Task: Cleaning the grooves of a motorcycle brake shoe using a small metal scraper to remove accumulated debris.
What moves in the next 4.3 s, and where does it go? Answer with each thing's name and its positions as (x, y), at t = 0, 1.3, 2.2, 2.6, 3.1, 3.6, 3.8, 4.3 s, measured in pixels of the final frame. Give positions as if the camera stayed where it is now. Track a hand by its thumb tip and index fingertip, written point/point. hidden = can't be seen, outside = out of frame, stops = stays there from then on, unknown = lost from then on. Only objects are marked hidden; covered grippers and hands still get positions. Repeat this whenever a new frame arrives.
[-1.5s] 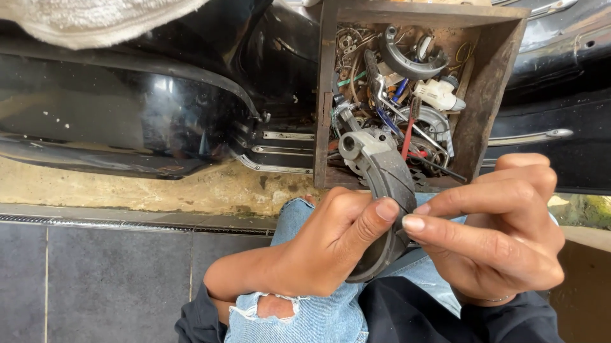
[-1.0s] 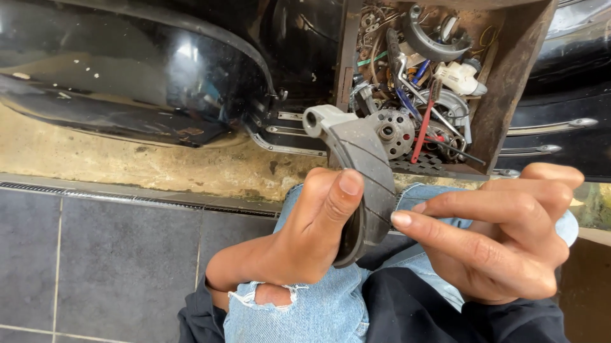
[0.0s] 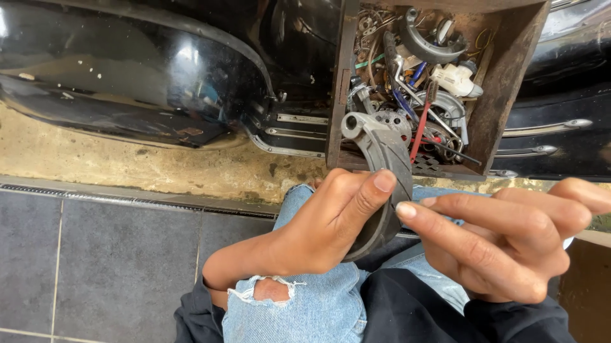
grooved grey brake shoe: (391, 175) (392, 177) (393, 177) (394, 177) (398, 179) (394, 175) (390, 175) (366, 177)
small flat metal scraper blade: hidden hidden hidden hidden (397, 206) (398, 215) (398, 218) (399, 227)
left hand: (387, 177)/(361, 227) (384, 175)/(360, 225) (385, 177)/(363, 228) (389, 177)/(365, 230) (384, 173)/(371, 226) (382, 173)/(367, 224) (382, 176)/(365, 228) (347, 172)/(348, 215)
right hand: (413, 189)/(402, 208) (404, 182)/(399, 200) (410, 193)/(394, 206) (424, 192)/(402, 209) (420, 194)/(399, 210) (421, 189)/(399, 205) (408, 200)/(399, 210) (412, 209)/(403, 227)

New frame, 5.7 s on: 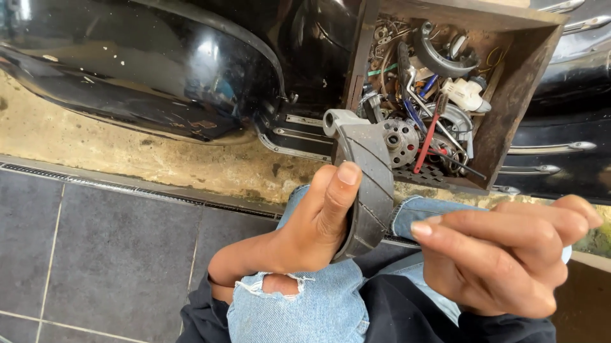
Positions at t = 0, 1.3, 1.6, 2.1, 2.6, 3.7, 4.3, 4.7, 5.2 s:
grooved grey brake shoe: (369, 179) (373, 181) (390, 186) (390, 178) (384, 175) (303, 212) (357, 192) (394, 244) (449, 218)
small flat metal scraper blade: (401, 230) (388, 228) (388, 217) hidden hidden (438, 224) (436, 265) (517, 306) (558, 224)
left hand: (350, 178)/(355, 202) (359, 177)/(350, 219) (377, 183)/(355, 232) (381, 172)/(368, 233) (370, 172)/(357, 224) (269, 249)/(321, 241) (373, 245)/(382, 224) (350, 176)/(367, 141) (441, 274)/(424, 272)
right hand: (429, 207)/(412, 228) (414, 209)/(395, 229) (415, 206)/(396, 219) (431, 206)/(405, 222) (422, 203)/(401, 221) (437, 223)/(442, 211) (363, 244)/(399, 217) (432, 272)/(460, 230) (475, 242)/(476, 166)

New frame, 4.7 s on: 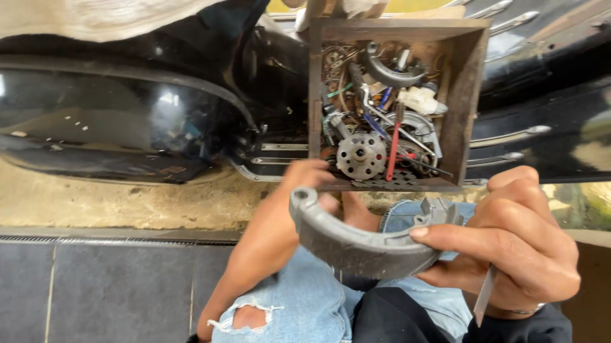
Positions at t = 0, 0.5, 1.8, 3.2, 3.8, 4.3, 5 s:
grooved grey brake shoe: (368, 252) (406, 220) (385, 185) (364, 172) (363, 172) (367, 176) (375, 182)
small flat metal scraper blade: (485, 293) (502, 210) (402, 200) (381, 207) (380, 207) (379, 206) hidden
left hand: (312, 195)/(326, 159) (399, 277)/(393, 276) (380, 245)/(392, 235) (367, 234)/(371, 218) (365, 235)/(371, 215) (368, 243)/(368, 230) (372, 241)/(369, 241)
right hand: (406, 273)/(423, 229) (437, 239)/(424, 168) (401, 199)/(407, 184) (408, 191)/(397, 199) (427, 197)/(414, 212) (397, 196)/(396, 198) (407, 207)/(409, 216)

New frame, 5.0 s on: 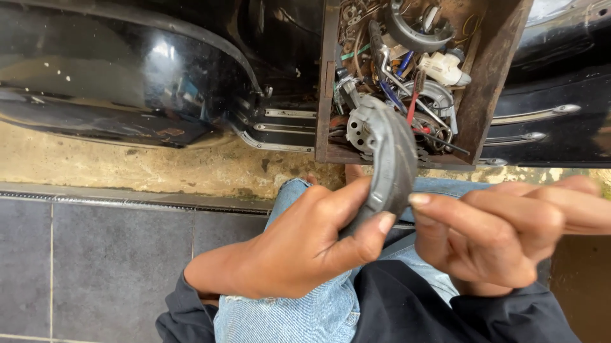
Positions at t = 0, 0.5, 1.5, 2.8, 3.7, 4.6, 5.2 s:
grooved grey brake shoe: (392, 164) (389, 164) (388, 167) (433, 203) (392, 160) (403, 168) (419, 188)
small flat metal scraper blade: hidden hidden (423, 239) (453, 251) (404, 202) (438, 236) (463, 262)
left hand: (386, 228)/(380, 227) (383, 230)/(380, 221) (368, 236)/(376, 232) (397, 253)/(390, 270) (394, 222)/(388, 197) (393, 234)/(396, 194) (390, 253)/(384, 259)
right hand: (424, 192)/(425, 202) (425, 195)/(415, 209) (443, 220)/(432, 236) (458, 245)/(460, 237) (417, 192)/(425, 194) (436, 214)/(436, 184) (484, 235)/(494, 248)

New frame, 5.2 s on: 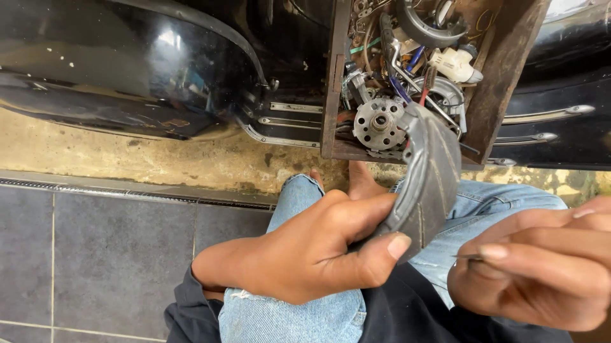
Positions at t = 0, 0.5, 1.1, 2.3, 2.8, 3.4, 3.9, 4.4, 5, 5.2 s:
grooved grey brake shoe: (427, 181) (423, 184) (425, 186) (416, 181) (411, 187) (426, 180) (425, 177) (414, 177) (397, 164) (397, 166)
small flat metal scraper blade: (470, 257) (437, 241) (427, 229) (420, 213) (433, 227) (424, 223) (425, 212) (417, 213) (411, 218) (408, 222)
left hand: (395, 248)/(388, 254) (392, 254)/(389, 255) (396, 252)/(381, 253) (396, 241)/(387, 247) (379, 249)/(391, 246) (387, 243)/(394, 250) (393, 238)/(388, 252) (388, 237)/(376, 251) (371, 219)/(379, 234) (369, 222)/(377, 237)
right hand: (492, 230)/(503, 244) (450, 219)/(466, 235) (438, 214)/(452, 222) (428, 207)/(438, 209) (448, 215)/(457, 214) (432, 212)/(441, 214) (433, 205)/(445, 206) (432, 195)/(435, 201) (417, 203)/(427, 214) (417, 202)/(426, 216)

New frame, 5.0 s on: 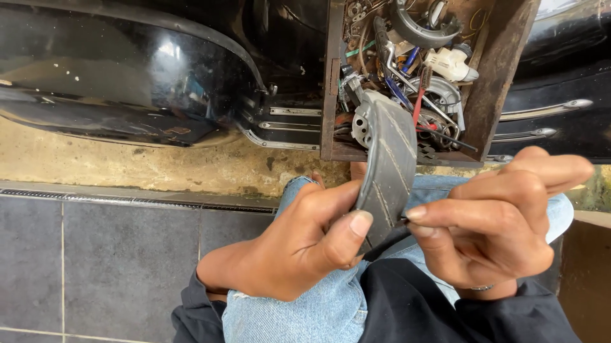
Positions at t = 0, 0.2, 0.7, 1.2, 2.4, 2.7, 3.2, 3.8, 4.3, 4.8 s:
grooved grey brake shoe: (388, 168) (387, 169) (403, 174) (399, 174) (397, 176) (399, 168) (398, 153) (375, 142) stops
small flat metal scraper blade: (404, 220) (401, 224) (409, 196) (397, 215) (402, 225) (411, 204) (417, 192) (384, 177) (396, 169) (391, 171)
left hand: (363, 221)/(372, 235) (361, 224)/(370, 238) (372, 238)/(371, 251) (370, 231)/(371, 248) (372, 226)/(368, 246) (380, 228)/(369, 242) (382, 217)/(385, 220) (366, 204)/(374, 207) (373, 209)/(376, 204) (369, 209)/(370, 202)
right hand: (410, 205)/(419, 215) (409, 204)/(417, 217) (418, 187)/(421, 190) (409, 203)/(414, 206) (411, 207)/(414, 214) (425, 193)/(433, 189) (433, 185)/(445, 189) (408, 168)/(412, 175) (422, 162)/(422, 166) (417, 166)/(416, 174)

